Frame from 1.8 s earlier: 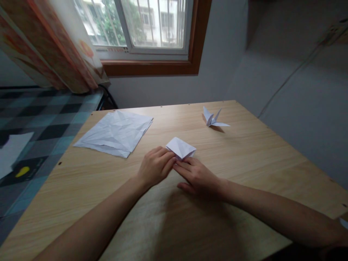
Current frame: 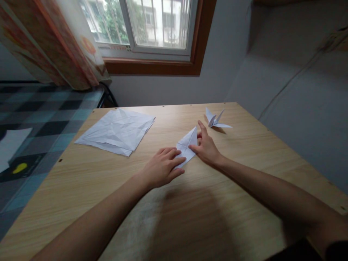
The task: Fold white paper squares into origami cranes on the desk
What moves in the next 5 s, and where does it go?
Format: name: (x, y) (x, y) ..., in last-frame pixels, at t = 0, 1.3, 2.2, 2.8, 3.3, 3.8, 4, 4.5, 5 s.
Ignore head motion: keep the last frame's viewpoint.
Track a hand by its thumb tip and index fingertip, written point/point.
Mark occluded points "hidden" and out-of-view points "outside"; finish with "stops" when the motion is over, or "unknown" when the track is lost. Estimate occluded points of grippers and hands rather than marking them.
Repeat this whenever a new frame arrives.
partly folded white origami paper: (186, 148) (184, 158) (182, 158) (182, 155) (182, 154) (181, 158) stops
left hand: (183, 171)/(186, 162) (183, 176)/(184, 168) (172, 157)/(175, 152) (172, 151)/(169, 143) (163, 149)/(165, 145) (174, 157)/(172, 151) (172, 156)/(172, 149) (178, 163)/(177, 161) (172, 160)/(178, 157)
right hand: (191, 145)/(199, 121) (197, 158)/(189, 151) (190, 152)/(189, 152) (185, 150)/(187, 150) (192, 154)/(190, 157) (188, 154)/(185, 143) (189, 154)/(185, 150) (191, 163)/(185, 163) (186, 165)/(180, 167)

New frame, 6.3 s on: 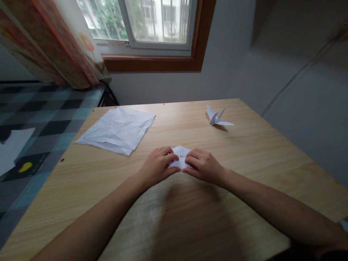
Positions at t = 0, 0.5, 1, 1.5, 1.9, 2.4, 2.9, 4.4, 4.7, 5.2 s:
left hand: (179, 169)/(178, 161) (175, 160)/(174, 160) (174, 165)/(181, 164) (178, 167)/(182, 164) (178, 167)/(181, 164) (179, 165)/(180, 163) (178, 164)/(178, 162) (176, 157)/(175, 155) (175, 157)/(176, 152) (176, 164)/(177, 162)
right hand: (182, 169)/(187, 167) (185, 160)/(185, 160) (191, 162)/(190, 166) (184, 150)/(180, 142) (183, 151)/(180, 148) (185, 152)/(181, 154) (190, 158)/(183, 158) (181, 158)/(182, 162) (179, 152)/(177, 151) (186, 162)/(183, 163)

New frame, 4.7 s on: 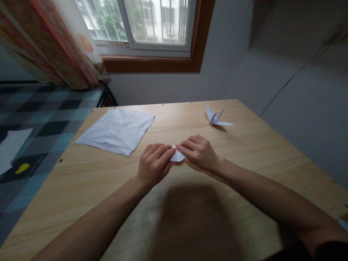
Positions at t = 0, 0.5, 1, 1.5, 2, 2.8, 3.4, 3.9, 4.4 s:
partly folded white origami paper: (177, 154) (179, 157) (180, 158) (181, 159) (180, 156) (182, 157) (182, 160) (183, 159) (177, 152)
left hand: (175, 157)/(176, 152) (176, 164)/(177, 162) (181, 169)/(175, 164) (178, 168)/(175, 167) (177, 162)/(173, 165) (175, 168)/(182, 164) (176, 166)/(178, 166) (179, 163)/(178, 165) (172, 152)/(162, 139)
right hand: (179, 152)/(177, 151) (185, 163)/(183, 163) (184, 165)/(184, 163) (183, 168)/(187, 166) (183, 160)/(188, 164) (187, 152)/(182, 147) (181, 155)/(180, 157) (183, 152)/(181, 151) (177, 154)/(175, 147)

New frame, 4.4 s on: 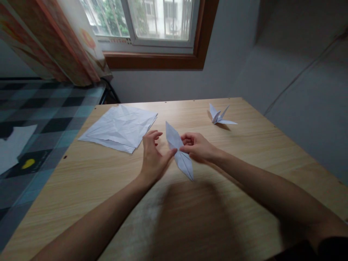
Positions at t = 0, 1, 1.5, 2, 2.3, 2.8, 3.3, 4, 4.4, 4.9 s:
partly folded white origami paper: (179, 150) (176, 147) (170, 143) (169, 145) (167, 145) (167, 146) (178, 151) (181, 153) stops
left hand: (175, 150)/(165, 138) (176, 150)/(174, 154) (178, 151)/(178, 152) (178, 152)/(178, 150) (180, 153)/(180, 147) (179, 151)/(179, 146) (181, 151)/(177, 146) (175, 153)/(177, 147) (180, 154)/(176, 151) (180, 153)/(173, 154)
right hand: (179, 152)/(177, 145) (180, 150)/(181, 148) (179, 155)/(172, 152) (178, 158)/(172, 156) (183, 154)/(173, 148) (180, 152)/(173, 148) (177, 149)/(180, 148) (187, 151)/(183, 146) (183, 154)/(184, 149) (181, 152)/(188, 152)

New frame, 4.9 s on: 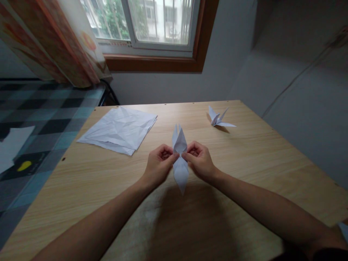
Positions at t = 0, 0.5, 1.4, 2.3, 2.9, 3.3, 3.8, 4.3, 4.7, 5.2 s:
partly folded white origami paper: (180, 157) (182, 162) (181, 174) (182, 174) (171, 146) (175, 157) (175, 149) (181, 151) (179, 141) (178, 144)
left hand: (179, 155)/(173, 156) (179, 155)/(172, 147) (177, 151)/(173, 155) (164, 141)/(167, 148) (175, 151)/(171, 149) (175, 148)/(172, 145) (178, 154)/(172, 143) (178, 158)/(180, 155) (177, 154)/(174, 155) (177, 154)/(170, 153)
right hand: (180, 154)/(188, 154) (180, 153)/(185, 153) (174, 165)/(179, 160) (173, 172)/(177, 166) (174, 166)/(171, 150) (181, 157)/(174, 153) (179, 159)/(178, 159) (181, 156)/(185, 153) (179, 157)/(185, 159) (179, 155)/(185, 143)

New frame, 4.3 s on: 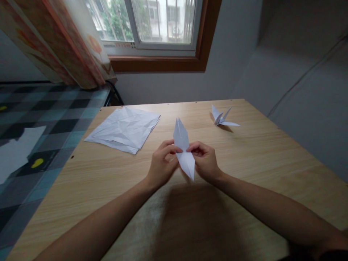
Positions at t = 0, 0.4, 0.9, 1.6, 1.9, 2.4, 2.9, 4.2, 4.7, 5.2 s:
partly folded white origami paper: (184, 149) (182, 140) (181, 143) (184, 144) (181, 144) (179, 148) (182, 155) (181, 157) (180, 156) (178, 153)
left hand: (181, 157)/(183, 154) (180, 152)/(177, 154) (180, 152)/(173, 152) (184, 156)/(182, 154) (181, 152)/(177, 152) (184, 155)/(181, 151) (185, 157)/(182, 156) (185, 157)/(182, 157) (184, 155)/(181, 157) (183, 153)/(178, 155)
right hand: (184, 155)/(188, 152) (182, 155)/(188, 157) (182, 153)/(188, 142) (178, 162)/(184, 150) (181, 157)/(186, 148) (180, 160)/(188, 146) (189, 151)/(191, 142) (192, 151)/(191, 150) (189, 150)/(191, 151) (182, 153)/(188, 150)

